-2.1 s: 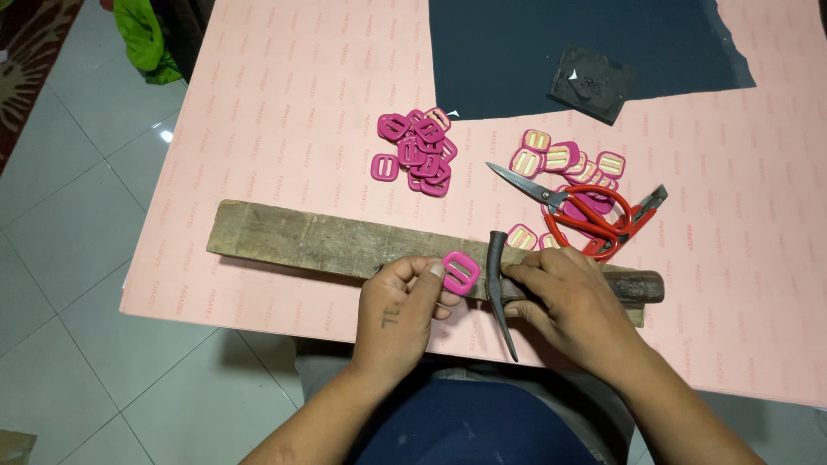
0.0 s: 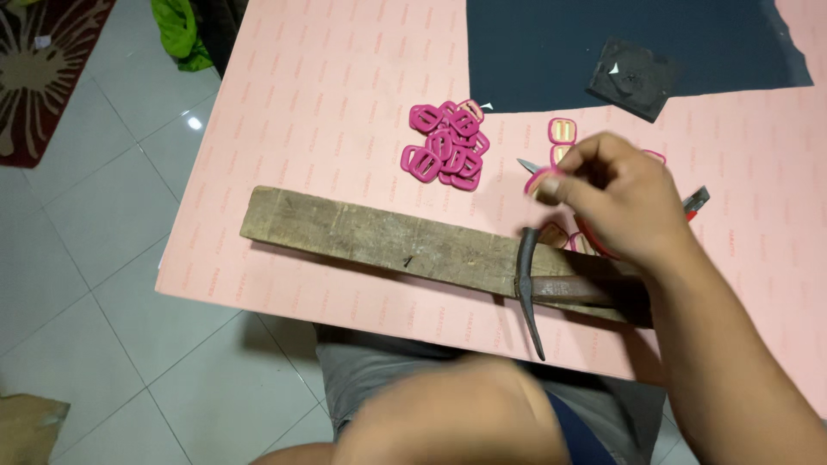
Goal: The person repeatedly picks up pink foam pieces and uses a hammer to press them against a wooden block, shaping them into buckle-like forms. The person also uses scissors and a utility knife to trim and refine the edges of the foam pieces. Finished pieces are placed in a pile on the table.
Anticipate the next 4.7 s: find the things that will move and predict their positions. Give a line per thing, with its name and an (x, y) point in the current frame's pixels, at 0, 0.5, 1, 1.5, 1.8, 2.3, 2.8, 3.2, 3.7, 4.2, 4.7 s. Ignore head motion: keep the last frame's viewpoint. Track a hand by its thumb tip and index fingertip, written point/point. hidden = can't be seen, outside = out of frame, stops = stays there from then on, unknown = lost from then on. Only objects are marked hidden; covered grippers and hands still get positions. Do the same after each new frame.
pink foam-covered buckle: (543, 182) (490, 271) (474, 271) (462, 243) (455, 242) (457, 251) (456, 255) (455, 256) (452, 243) (458, 254) (456, 266)
red-handled scissors: (578, 207) (592, 201) (590, 202) (571, 264) (554, 323) (559, 318) (547, 321) (543, 321) (550, 330) (550, 332) (545, 323)
left hand: outside/(619, 445) (484, 277)/(494, 256) (473, 281)/(471, 244) (451, 244)/(452, 225) (445, 242)/(443, 222) (441, 245)/(449, 235) (441, 250)/(448, 241) (439, 252)/(447, 243) (445, 254)/(450, 240) (438, 244)/(451, 239) (436, 247)/(452, 260)
right hand: (552, 182)/(561, 175) (584, 232)/(597, 216) (603, 239)/(625, 208) (587, 307)/(573, 272) (565, 361)/(547, 336) (581, 346)/(554, 337) (556, 338)/(559, 336) (556, 353)/(558, 346) (552, 376)/(554, 339) (544, 375)/(551, 333) (551, 363)/(561, 318)

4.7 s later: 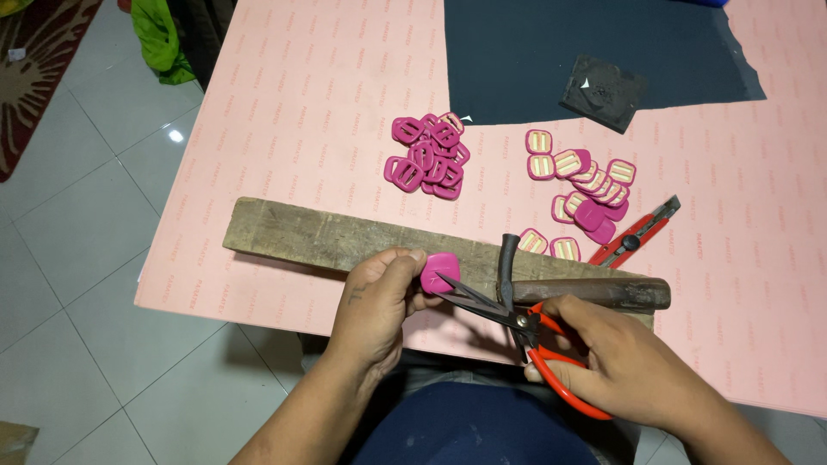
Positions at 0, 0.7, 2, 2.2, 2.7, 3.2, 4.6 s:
red-handled scissors: (527, 327) (528, 329) (527, 334) (522, 331) (521, 332) (519, 333) (541, 354)
left hand: (420, 254)/(435, 267) (420, 256)/(436, 268) (426, 271)/(432, 255) (429, 271)/(435, 256) (426, 274)/(434, 260) (424, 277)/(431, 263) (426, 271)/(440, 283)
right hand: (533, 366)/(542, 322) (530, 374)/(546, 335) (520, 375)/(539, 332) (516, 370)/(535, 330) (524, 368)/(532, 338) (521, 375)/(542, 342) (544, 391)/(538, 370)

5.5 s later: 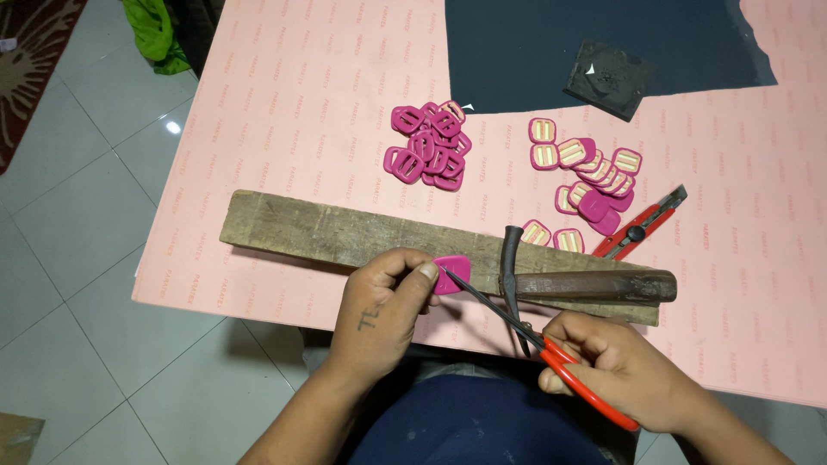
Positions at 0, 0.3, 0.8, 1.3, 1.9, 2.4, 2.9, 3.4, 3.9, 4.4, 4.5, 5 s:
pink foam-covered buckle: (451, 274) (445, 261) (451, 265) (447, 261) (446, 260) (443, 257) (446, 261) (450, 269) (448, 268) (453, 269) (446, 261) (443, 271)
red-handled scissors: (540, 344) (543, 349) (538, 349) (530, 341) (527, 340) (527, 345) (536, 352) (537, 351) (531, 343) (534, 342) (535, 341) (595, 213)
left hand: (431, 268)/(443, 277) (426, 263)/(432, 242) (429, 264)/(439, 254) (429, 264)/(430, 257) (426, 262)/(429, 255) (430, 263)/(435, 249) (413, 253)/(430, 264) (423, 256)/(445, 278) (419, 254)/(442, 275) (425, 254)/(446, 270) (424, 253)/(443, 258) (437, 275)/(447, 246)
right hand: (547, 376)/(549, 364) (548, 386)/(533, 367) (539, 377)/(528, 363) (533, 371)/(525, 358) (531, 374)/(535, 362) (530, 391)/(533, 362) (546, 393)/(529, 367) (533, 391)/(544, 362) (521, 385)/(538, 343) (535, 380)/(544, 347) (536, 378)/(543, 339) (592, 247)/(616, 216)

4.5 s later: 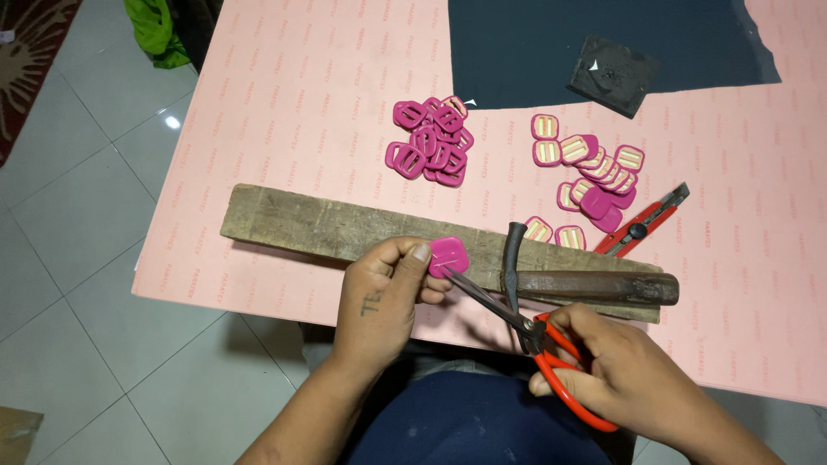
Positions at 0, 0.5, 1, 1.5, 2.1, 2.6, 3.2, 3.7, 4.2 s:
pink foam-covered buckle: (447, 257) (444, 267) (448, 271) (452, 254) (466, 260) (468, 265) (478, 298) (454, 266) (480, 310)
red-handled scissors: (536, 337) (597, 209) (580, 193) (586, 191) stops
wooden-handled hammer: (567, 285) (567, 285) (567, 285) (566, 283) (553, 328) (551, 326) (567, 326) (557, 309) (551, 314)
left hand: (425, 248)/(444, 254) (438, 271)/(449, 242) (443, 270)/(449, 257) (439, 260)/(443, 243) (454, 274)/(452, 262) (454, 280)/(459, 270) (459, 292)/(462, 289) (443, 276)/(442, 267) (470, 300)/(478, 295)
right hand: (536, 374)/(543, 336) (594, 244)/(618, 213) (586, 206)/(604, 188) (548, 303)/(557, 267) (510, 345)/(489, 304) (507, 344)/(489, 307) (505, 348)/(509, 312) (502, 313)/(509, 287) (504, 321)/(506, 296)

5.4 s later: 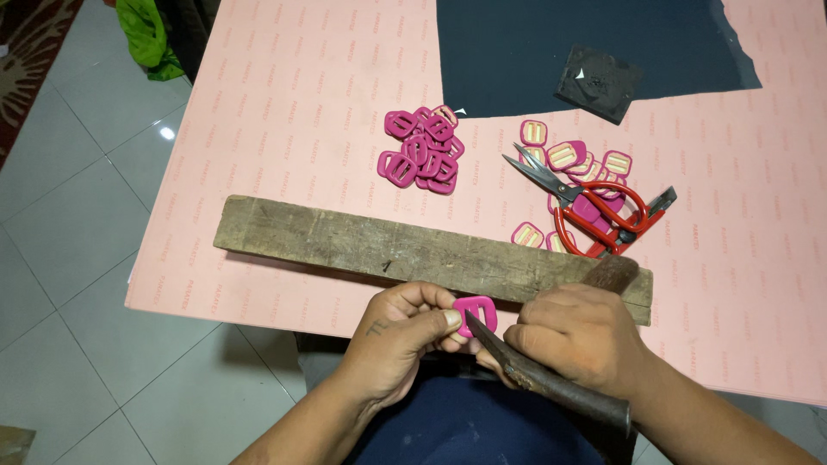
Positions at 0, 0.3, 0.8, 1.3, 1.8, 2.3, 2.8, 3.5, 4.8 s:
pink foam-covered buckle: (474, 316) (468, 272) (473, 264) stops
wooden-handled hammer: (571, 344) (581, 332) (552, 247) (531, 245) (525, 246) (540, 260) (552, 258) (527, 259) (549, 274)
left hand: (453, 315)/(456, 310) (453, 283)/(453, 275) (464, 286)/(463, 266) (466, 282)/(466, 275) (481, 286)/(462, 246) (481, 285)/(456, 241) (461, 293)/(467, 243) (475, 281)/(468, 266) (478, 286)/(464, 238)
right hand: (504, 362)/(512, 333) (504, 348)/(535, 326) (528, 263)/(536, 242) (509, 255)/(522, 234) (505, 259)/(529, 248) (500, 275)/(524, 261) (542, 275)/(540, 243) (517, 288)/(510, 259) (540, 296)/(534, 274)

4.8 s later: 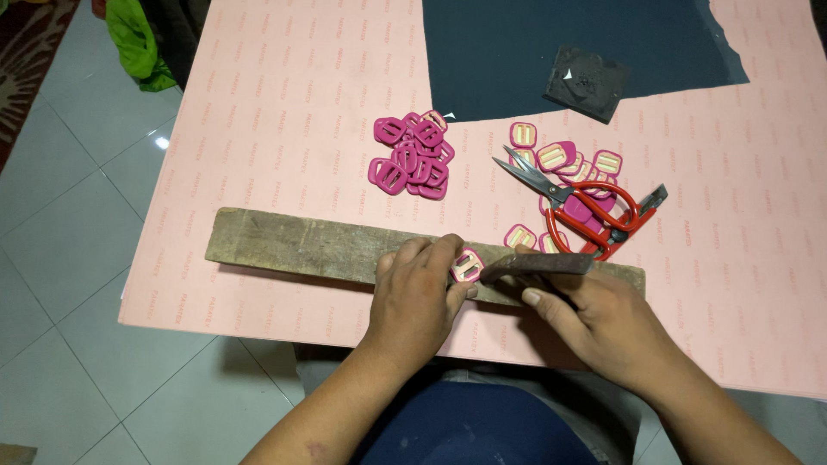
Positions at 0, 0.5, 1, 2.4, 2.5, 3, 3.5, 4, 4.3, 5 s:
pink foam-covered buckle: (467, 266) (460, 264) (469, 277) (477, 282) (479, 283) (495, 300) (470, 277) (465, 274) (463, 270) (460, 260)
wooden-handled hammer: (543, 275) (573, 301) (560, 340) (564, 344) (563, 343) (558, 344) (566, 280) (527, 274) (529, 282) (508, 282)
left hand: (473, 290)/(457, 243) (451, 269)/(454, 249) (458, 279)/(462, 267) (459, 282)/(469, 274) (460, 284)/(469, 275) (473, 309)/(480, 305) (459, 295)/(461, 281) (455, 301)/(460, 282) (463, 300)/(461, 282) (463, 293)/(458, 283)
right hand: (535, 298)/(529, 276) (547, 317)/(550, 284) (510, 349)/(509, 306) (506, 353)/(510, 322) (506, 353)/(509, 320) (509, 353)/(511, 329) (545, 308)/(551, 288) (487, 283)/(491, 256) (492, 294)/(492, 264) (471, 289)/(471, 263)

